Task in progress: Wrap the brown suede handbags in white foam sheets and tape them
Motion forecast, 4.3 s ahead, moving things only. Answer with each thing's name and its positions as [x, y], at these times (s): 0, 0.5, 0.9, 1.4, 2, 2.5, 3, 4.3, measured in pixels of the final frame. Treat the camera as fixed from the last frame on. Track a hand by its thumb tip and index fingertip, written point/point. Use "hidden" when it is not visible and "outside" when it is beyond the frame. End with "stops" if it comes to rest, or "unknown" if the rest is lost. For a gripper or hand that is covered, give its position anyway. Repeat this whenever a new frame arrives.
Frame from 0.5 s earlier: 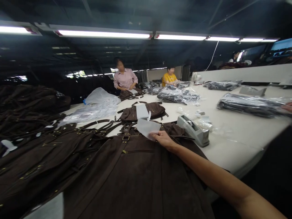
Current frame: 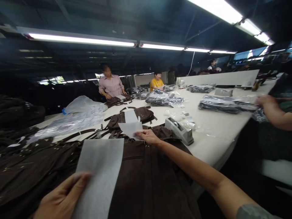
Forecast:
brown suede handbag: [144, 179] [144, 179] [144, 179] [144, 179] [144, 179] [144, 179] [144, 179] [140, 168]
white foam sheet: [101, 173] [120, 174] [125, 175] [122, 168] [131, 173] [133, 171] [131, 172] [132, 179]
right hand: [135, 133]/[133, 135] [137, 162]/[130, 162] [141, 164]/[131, 164] [140, 166]/[131, 169] [139, 167]/[133, 171] [149, 163]/[140, 166] [135, 178]/[135, 178] [167, 173]/[161, 169]

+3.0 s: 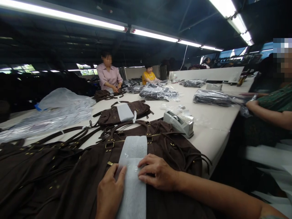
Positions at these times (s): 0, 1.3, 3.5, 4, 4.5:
brown suede handbag: [148, 176] [144, 167] [154, 148] stops
white foam sheet: [133, 173] [133, 180] [134, 155] [139, 149] [139, 152]
left hand: [126, 168]/[124, 171] [121, 146]/[118, 150] [132, 141]/[127, 146] [131, 147]/[129, 148] [133, 149]/[132, 150]
right hand: [140, 180]/[139, 180] [176, 170]/[168, 167] [140, 162]/[142, 160] [143, 165]/[146, 162] [145, 167]/[148, 165]

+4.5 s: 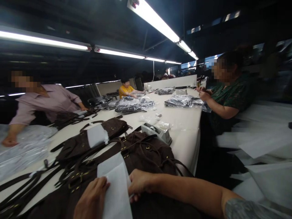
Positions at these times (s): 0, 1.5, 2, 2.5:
clear tape strip: hidden [160, 129] [166, 130] [169, 140]
right hand: [125, 203]/[128, 199] [159, 130]/[162, 131] [167, 128]/[169, 131] [169, 137]/[169, 141]

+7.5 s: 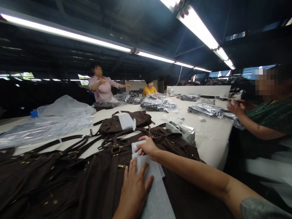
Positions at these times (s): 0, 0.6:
right hand: [137, 146]/[139, 140] [136, 157]/[138, 154]

